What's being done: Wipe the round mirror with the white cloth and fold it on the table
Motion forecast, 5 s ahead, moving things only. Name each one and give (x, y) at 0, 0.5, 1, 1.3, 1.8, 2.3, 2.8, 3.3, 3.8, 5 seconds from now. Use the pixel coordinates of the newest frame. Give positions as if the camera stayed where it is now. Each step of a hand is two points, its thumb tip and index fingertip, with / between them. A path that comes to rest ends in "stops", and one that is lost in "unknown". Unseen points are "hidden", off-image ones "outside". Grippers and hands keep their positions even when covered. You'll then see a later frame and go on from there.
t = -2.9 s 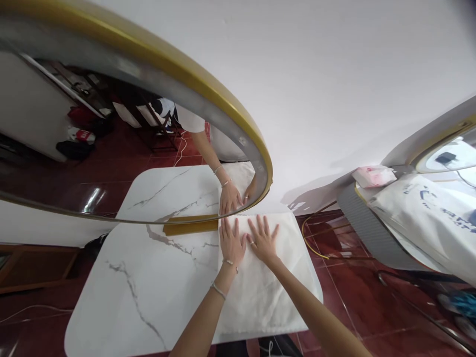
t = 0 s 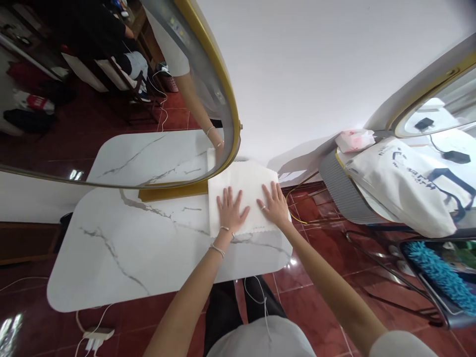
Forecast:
white cloth: (245, 198) (251, 232) (244, 231) (241, 232) (198, 237) (193, 241) (170, 243) (178, 246) (173, 246) (144, 250)
left hand: (249, 207)/(243, 191) (230, 226)/(225, 216) (209, 200)/(212, 191) (265, 211)/(267, 198) (215, 210)/(217, 195) (218, 208)/(218, 191) (197, 208)/(198, 193) (198, 219)/(203, 204) (182, 217)/(183, 199) (154, 219)/(155, 202)
right hand: (259, 201)/(264, 186) (260, 241)/(266, 224) unknown

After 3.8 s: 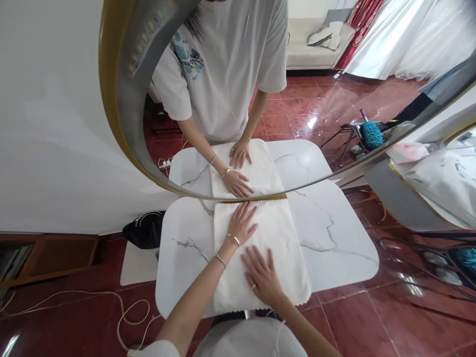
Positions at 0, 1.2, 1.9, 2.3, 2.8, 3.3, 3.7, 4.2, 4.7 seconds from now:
white cloth: (258, 254) (233, 258) (214, 227) (218, 270) (210, 230) (210, 281) (230, 249) (202, 264) (239, 264)
left hand: (257, 224)/(257, 207) (230, 227)/(231, 210) (198, 203)/(200, 191) (215, 267)/(205, 246) (196, 220)/(190, 208) (193, 296)/(186, 277) (218, 252)/(214, 235) (184, 270)/(180, 253) (223, 266)/(219, 250)
right hand: (247, 274)/(241, 255) (219, 274)/(216, 255) (207, 204)/(210, 191) (214, 246)/(210, 229) (205, 210)/(206, 197) (203, 308)/(193, 287) (225, 263)/(219, 247) (196, 279)/(187, 263) (232, 279)/(225, 264)

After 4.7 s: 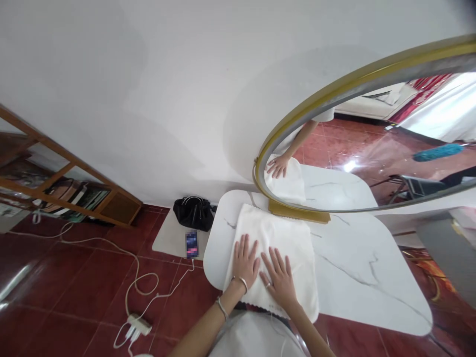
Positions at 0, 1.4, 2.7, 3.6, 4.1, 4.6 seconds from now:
white cloth: (274, 260) (422, 158) (407, 143) (305, 191) (370, 144) (288, 197)
left hand: (257, 257)/(258, 241) (466, 47)/outside (456, 67)/(457, 49) (260, 159)/(253, 146) (286, 133)/(287, 111) (262, 188)/(254, 176)

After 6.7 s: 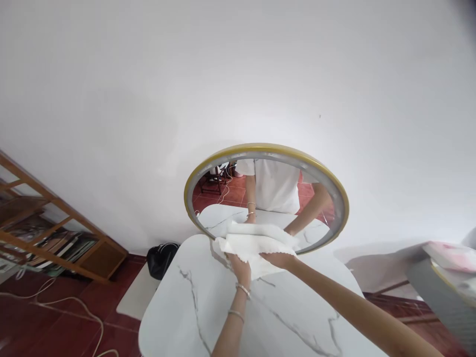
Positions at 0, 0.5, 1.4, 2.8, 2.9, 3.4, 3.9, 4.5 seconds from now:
white cloth: (257, 253) (302, 163) (288, 284) outside outside (329, 329) (316, 319) (314, 303)
left hand: (243, 248)/(234, 234) (295, 147)/(286, 126) (260, 286)/(269, 283) (224, 340)/(217, 335) (236, 339)/(226, 335) (279, 273)/(284, 266) (300, 267)/(292, 253) (307, 271)/(311, 259)
right hand: (256, 246)/(260, 247) (301, 183)/(314, 162) unknown

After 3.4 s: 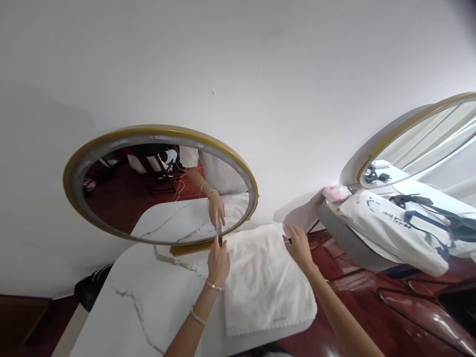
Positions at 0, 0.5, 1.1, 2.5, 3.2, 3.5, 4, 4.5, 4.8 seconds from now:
white cloth: (264, 278) (261, 274) (258, 263) (265, 261) (259, 279) (255, 281) (251, 288) (212, 297) (204, 301)
left hand: (224, 251)/(229, 244) (246, 238)/(239, 229) (251, 240)/(254, 228) (261, 280)/(256, 259) (250, 300)/(245, 279) (219, 250)/(217, 248) (261, 248)/(259, 236) (219, 253)/(227, 246) (225, 263)/(222, 244)
right hand: (285, 236)/(282, 228) (257, 237)/(257, 226) (256, 238)/(253, 227) (274, 267)/(275, 248) (264, 301)/(263, 274) (265, 301)/(263, 276) (260, 310)/(258, 282) unknown

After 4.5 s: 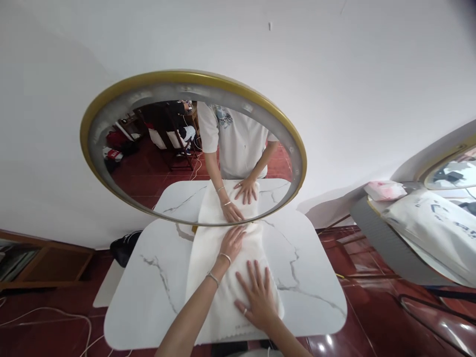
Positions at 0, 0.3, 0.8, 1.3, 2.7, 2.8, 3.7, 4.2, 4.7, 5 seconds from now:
white cloth: (231, 279) (222, 281) (236, 283) (224, 280) (218, 283) (212, 282) (175, 267) (180, 257) (171, 285) (179, 251)
left hand: (239, 238)/(246, 232) (244, 248)/(242, 230) (250, 252)/(249, 231) (248, 248)/(243, 229) (218, 254)/(218, 236) (214, 254)/(214, 237) (174, 246)/(173, 232) (170, 262)/(168, 246) (165, 300)/(160, 276) (173, 261)/(169, 244)

